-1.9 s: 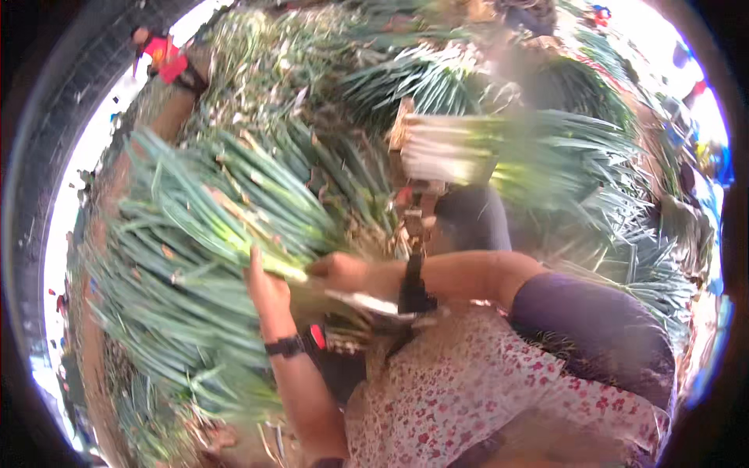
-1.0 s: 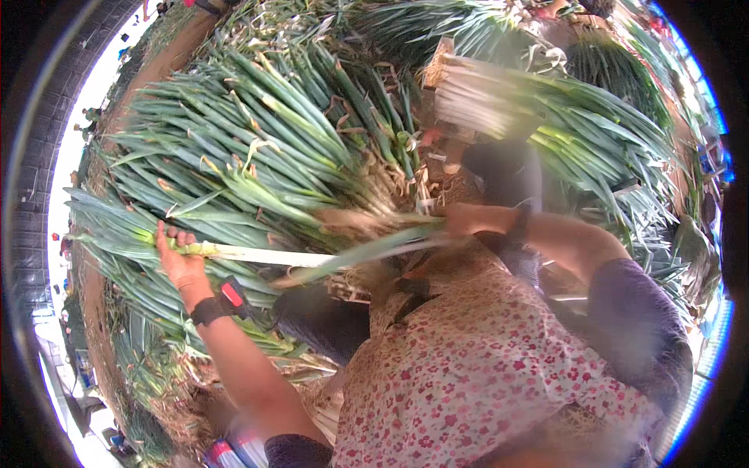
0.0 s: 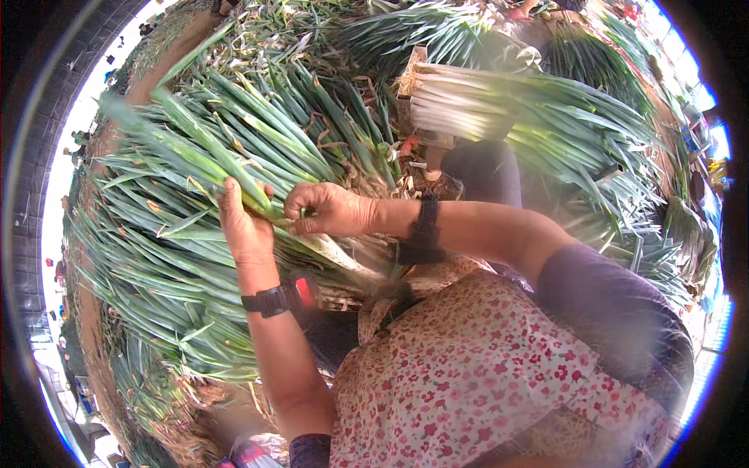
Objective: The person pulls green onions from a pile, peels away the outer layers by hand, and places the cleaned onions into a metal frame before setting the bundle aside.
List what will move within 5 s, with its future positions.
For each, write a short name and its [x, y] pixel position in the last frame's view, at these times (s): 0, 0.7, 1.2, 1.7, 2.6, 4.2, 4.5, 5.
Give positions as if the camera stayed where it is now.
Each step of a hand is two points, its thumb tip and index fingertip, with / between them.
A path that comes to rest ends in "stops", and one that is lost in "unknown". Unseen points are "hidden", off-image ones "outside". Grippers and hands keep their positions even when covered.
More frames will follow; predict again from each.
green onion with a straight white stalk: [258, 205] [168, 263] [128, 304] [355, 117] [526, 111] hidden hidden hidden
green onion with long bent leaves: hidden hidden hidden hidden hidden [269, 333] [245, 320] [230, 286]
left hand: [225, 182]/[233, 171] [123, 252]/[130, 246] [96, 305]/[98, 294] [346, 177]/[303, 136] [337, 244]/[335, 245] [302, 322]/[301, 321] [252, 311]/[258, 304] [254, 281]/[252, 273]
right hand: [292, 228]/[297, 217] [368, 271]/[370, 256] [424, 254]/[398, 223] [335, 136]/[332, 129] [532, 98]/[536, 97] [457, 162]/[455, 151] [451, 165]/[447, 152] [282, 253]/[290, 236]

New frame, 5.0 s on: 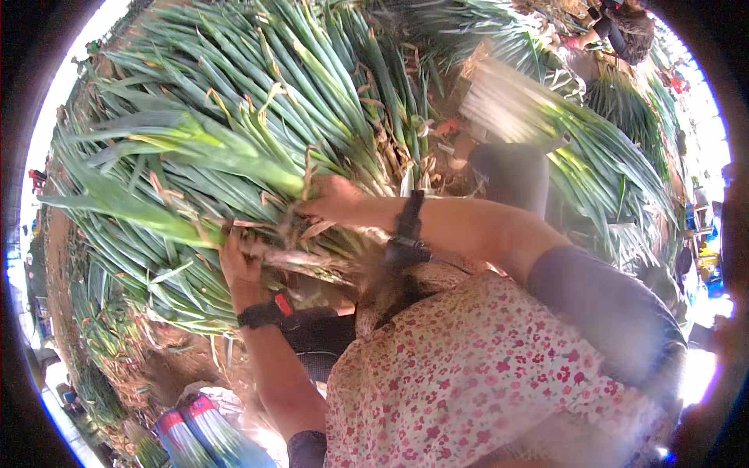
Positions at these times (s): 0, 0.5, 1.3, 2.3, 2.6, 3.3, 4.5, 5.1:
green onion with long bent leaves: [217, 239] [321, 169] [170, 184] [262, 182] [241, 183] [289, 138] [302, 120] [183, 111]
left hand: [246, 237]/[244, 226] [241, 198]/[226, 194] [105, 162]/[134, 153] [211, 152]/[240, 124] [166, 139]/[192, 126] [248, 88]/[258, 88] [278, 64]/[277, 56] [142, 62]/[141, 75]
right hand: [296, 213]/[303, 194] [350, 163]/[337, 200] [439, 206]/[436, 191] [301, 198]/[293, 191] [355, 221]/[361, 210] [319, 173]/[308, 151] [327, 165]/[334, 146] [366, 218]/[358, 182]

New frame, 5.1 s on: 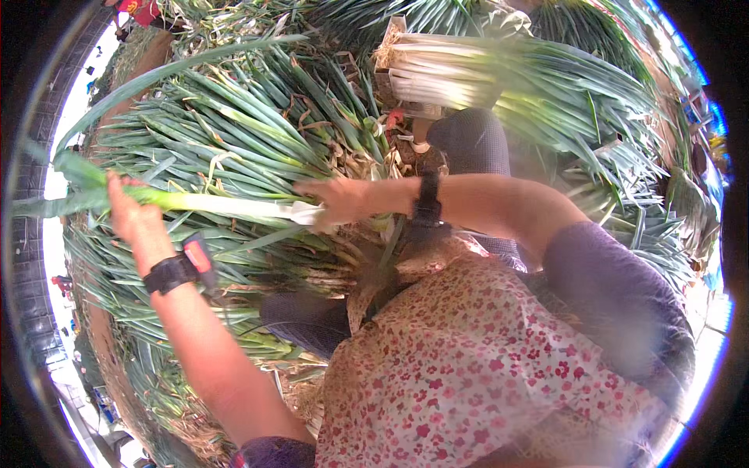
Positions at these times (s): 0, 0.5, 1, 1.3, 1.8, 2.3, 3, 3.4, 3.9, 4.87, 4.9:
green onion with long bent leaves: [158, 199] [119, 294] [118, 290] [138, 315] [138, 254] [343, 74] [642, 47] [580, 25] [548, 30] [506, 41] [508, 41]
left hand: [113, 179]/[118, 186] [101, 287]/[91, 274] [97, 283]/[89, 278] [116, 314]/[109, 314] [90, 246]/[106, 233] [313, 120]/[294, 101] [476, 3]/[468, 5] [408, 17]/[402, 16] [403, 4]/outside [397, 36]/[398, 30] [401, 36]/[401, 30]
right hand: [320, 233]/[310, 202] [463, 246]/[456, 232] [310, 237]/[294, 250] [414, 263]/[403, 244] [425, 177]/[412, 151] [303, 78]/[302, 91] unknown

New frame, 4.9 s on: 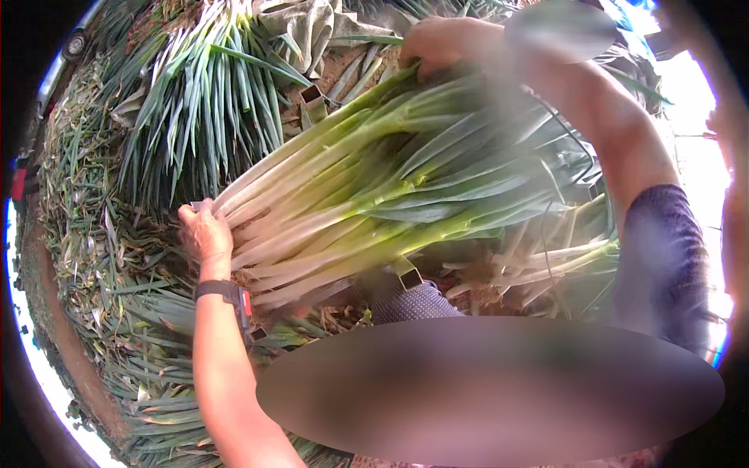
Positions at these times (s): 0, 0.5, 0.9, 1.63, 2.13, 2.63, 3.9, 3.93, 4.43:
green onion with long bent leaves: [345, 113] [368, 102] [365, 102] [365, 102] [365, 102] [365, 102] hidden hidden hidden
left hand: [214, 214]/[207, 204] [245, 206]/[237, 191] [244, 204]/[235, 192] [245, 207]/[236, 194] [247, 202]/[238, 191] [266, 184]/[259, 171] [297, 382]/[297, 375] [293, 379]/[293, 372] [271, 396]/[281, 397]
right hand: [424, 79]/[403, 67] [422, 75]/[427, 59] [521, 48]/[517, 40] [399, 68]/[409, 63] outside [523, 48]/[522, 53] [419, 337]/[408, 315] [421, 334]/[410, 311] [437, 326]/[427, 308]

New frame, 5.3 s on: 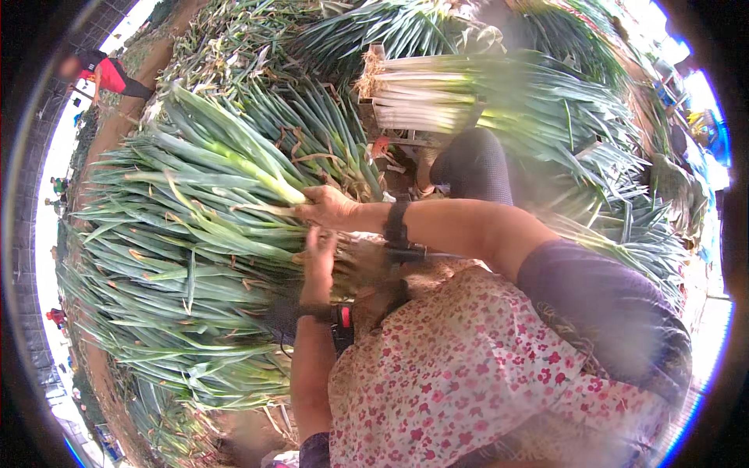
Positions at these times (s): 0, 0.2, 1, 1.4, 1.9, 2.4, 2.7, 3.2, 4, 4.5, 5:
green onion with a curved white stalk: [287, 194] [279, 193] [169, 263] [248, 212] [243, 208] [214, 220] [259, 187] [266, 189] [197, 235] [194, 245] [162, 207]
left hand: [328, 231]/[318, 228] [252, 220]/[268, 199] [128, 252]/[135, 243] [210, 214]/[228, 185] [223, 185]/[223, 186] [178, 221]/[196, 193] [211, 198]/[231, 163] [223, 170]/[232, 161] [165, 206]/[172, 212] [168, 228]/[161, 216] [121, 192]/[130, 191]
right hand: [294, 212]/[307, 209] [298, 221]/[301, 208] [380, 224]/[368, 197] [275, 230]/[273, 214] [303, 227]/[307, 214] [309, 213]/[306, 199] [290, 218]/[289, 212] [308, 212]/[304, 204] [376, 242]/[373, 243] [436, 272]/[431, 261] [329, 228]/[313, 205]

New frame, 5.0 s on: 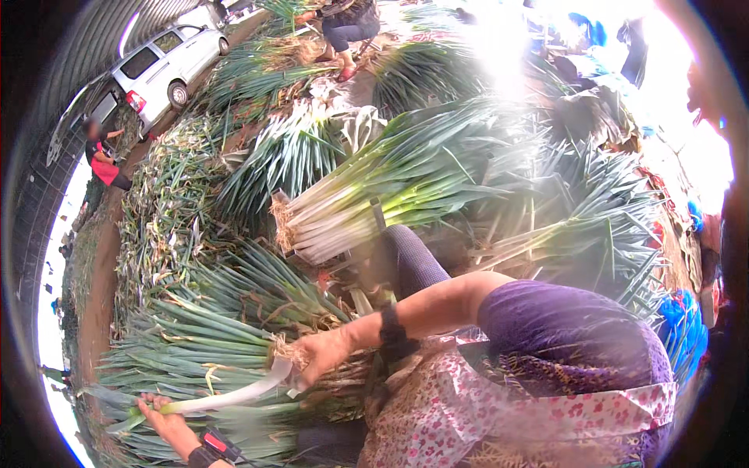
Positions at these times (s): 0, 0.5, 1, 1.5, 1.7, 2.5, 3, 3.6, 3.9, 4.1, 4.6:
green onion with a curved white stalk: [176, 407] [199, 391] [198, 384] [212, 373] [209, 377] [159, 406] [168, 410] [295, 278] [373, 169] [380, 140] [354, 163]
left hand: [135, 399]/[142, 397] [166, 381]/[169, 372] [171, 369]/[179, 366] [207, 366]/[218, 359] [204, 378]/[216, 364] [145, 398]/[151, 381] [161, 400]/[167, 390] [301, 309]/[288, 302] [351, 309]/[333, 281] [359, 358]/[346, 346] [312, 422]/[317, 422]
right hand: [301, 385]/[282, 372] [303, 373]/[292, 365] [279, 375]/[268, 376] [309, 388]/[304, 388] [320, 394]/[313, 398] [361, 354]/[341, 337] [379, 349]/[372, 347] [307, 262]/[283, 269] [391, 164]/[366, 158] [401, 140]/[383, 130] [369, 168]/[351, 157]

